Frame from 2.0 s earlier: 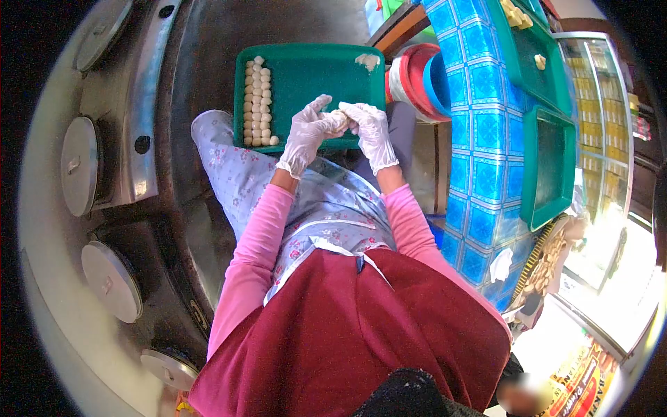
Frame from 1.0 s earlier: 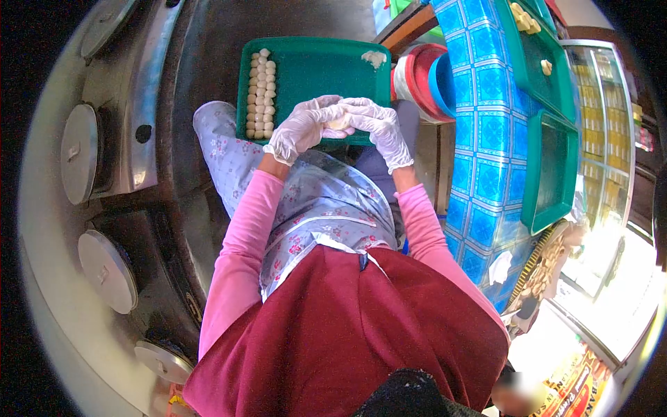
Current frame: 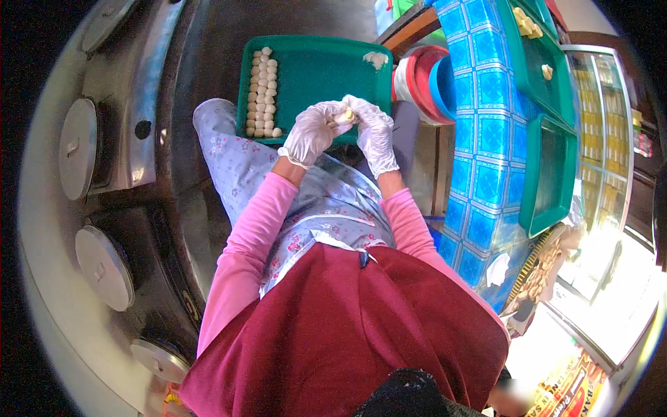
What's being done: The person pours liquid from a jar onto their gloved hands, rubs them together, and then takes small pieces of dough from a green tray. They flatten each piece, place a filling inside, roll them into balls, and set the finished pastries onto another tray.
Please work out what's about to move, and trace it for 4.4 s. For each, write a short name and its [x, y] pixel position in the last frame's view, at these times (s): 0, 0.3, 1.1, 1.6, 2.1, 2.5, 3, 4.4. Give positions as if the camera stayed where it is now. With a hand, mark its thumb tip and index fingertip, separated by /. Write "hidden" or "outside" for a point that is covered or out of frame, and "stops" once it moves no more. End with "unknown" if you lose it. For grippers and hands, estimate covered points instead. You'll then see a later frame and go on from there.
filled round dough pastry: [345, 116] [349, 113] [350, 108] [356, 110] [355, 118] [354, 116] [351, 119] [389, 109]
left hand: [346, 114]/[348, 106] [339, 107]/[342, 100] [344, 103]/[348, 94] [349, 105]/[358, 94] [349, 109]/[356, 104] [356, 113]/[361, 106] [346, 109]/[355, 100] [372, 80]/[394, 82]
right hand: [355, 110]/[348, 102] [357, 107]/[353, 102] [355, 112]/[359, 108] [368, 114]/[366, 105] [363, 112]/[360, 104] [363, 110]/[360, 105] [370, 115]/[355, 111] [397, 120]/[394, 108]

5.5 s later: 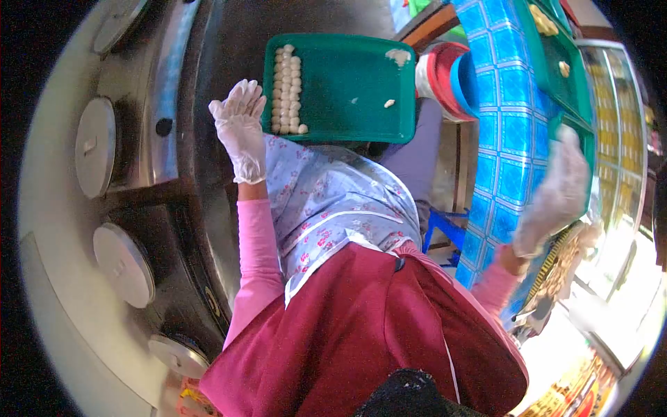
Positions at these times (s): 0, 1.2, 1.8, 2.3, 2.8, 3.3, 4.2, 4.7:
small white dough piece: [302, 129] hidden [336, 94] [343, 88] [339, 91] [350, 90] [357, 97] [358, 96]
left hand: [209, 103]/[244, 83] [333, 116]/[336, 100] [332, 113]/[331, 101] [361, 110]/[351, 81] [350, 113]/[340, 85] [358, 117]/[353, 89] [358, 113]/[356, 85] [365, 110]/[364, 82]
right hand: [546, 143]/[553, 131] [338, 66]/[323, 45] [341, 73]/[327, 48] [366, 100]/[356, 81] [361, 90]/[346, 74] [372, 106]/[356, 87] [527, 24]/[532, 28] [543, 28]/[542, 33]

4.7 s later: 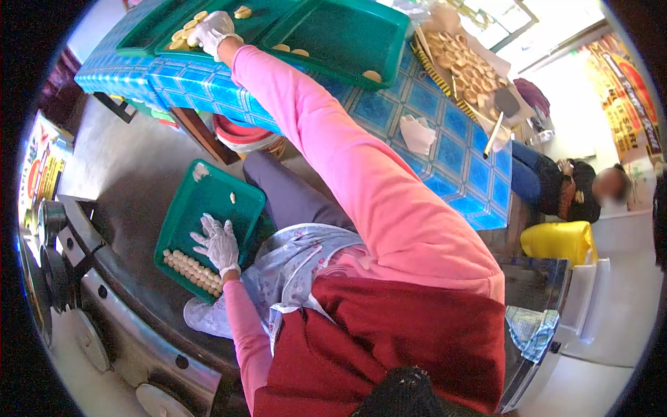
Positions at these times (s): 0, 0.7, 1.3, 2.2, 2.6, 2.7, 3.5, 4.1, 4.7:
small white dough piece: [214, 225] [206, 234] [208, 233] [212, 229] [204, 234] [204, 232] [207, 234] [213, 244] [220, 246]
yellow filling piece: [194, 39] [212, 223] [206, 227] [210, 227] [204, 227] [204, 228] [208, 229] hidden hidden
left hand: [227, 223]/[206, 215] [212, 249]/[212, 254] [207, 233]/[208, 238] [209, 234]/[209, 231] [199, 232]/[198, 228] [198, 233]/[197, 228] [204, 234]/[201, 226] [214, 238]/[203, 219] [215, 239]/[211, 222]
right hand: [191, 36]/[198, 36] [211, 221]/[211, 217] [208, 227]/[208, 224] [208, 226]/[209, 225] [202, 216]/[204, 218] [204, 216]/[205, 219] [215, 221]/[207, 220] [213, 230]/[212, 235] [212, 215]/[213, 232]

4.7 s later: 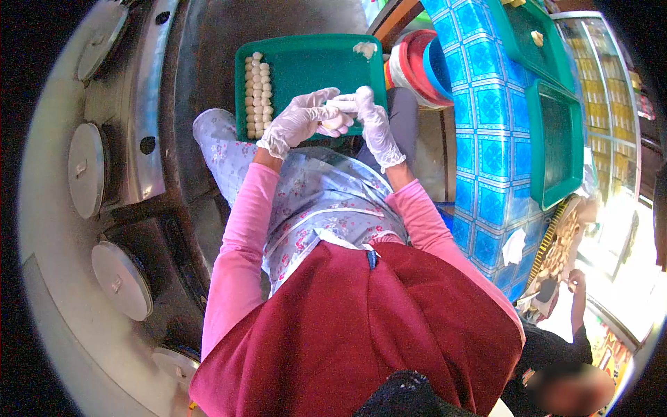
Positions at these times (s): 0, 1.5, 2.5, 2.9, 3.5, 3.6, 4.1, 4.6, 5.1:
small white dough piece: [332, 121] [337, 115] [339, 113] [338, 113] [341, 102] [339, 101] [343, 100] [349, 97] [426, 113]
left hand: [336, 110]/[340, 92] [337, 110]/[340, 104] [335, 102]/[342, 97] [335, 99]/[341, 93] [325, 85]/[342, 79] [323, 85]/[338, 76] [330, 88]/[345, 76] [339, 85]/[347, 64] [353, 71]/[384, 68]
right hand: [363, 96]/[336, 103] [345, 104]/[340, 106] [353, 115]/[351, 100] [345, 114]/[347, 96] [362, 87]/[357, 68] [369, 84]/[363, 64] [338, 111]/[353, 77] [348, 109]/[362, 79] [431, 118]/[427, 102]

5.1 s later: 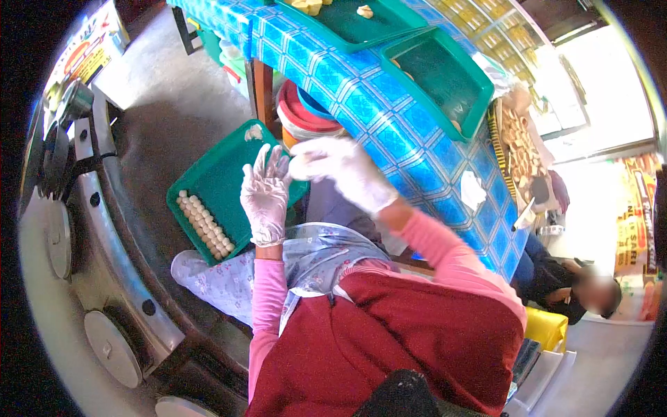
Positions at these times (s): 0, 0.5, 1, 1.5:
small white dough piece: [299, 167] [413, 46] [423, 87] hidden
left hand: [245, 168]/[264, 147] [189, 220]/[203, 197] [179, 235]/[189, 214] [160, 269]/[159, 257]
right hand: [308, 166]/[300, 154] [418, 39]/[411, 29] [427, 81]/[417, 66] [276, 174]/[267, 157]

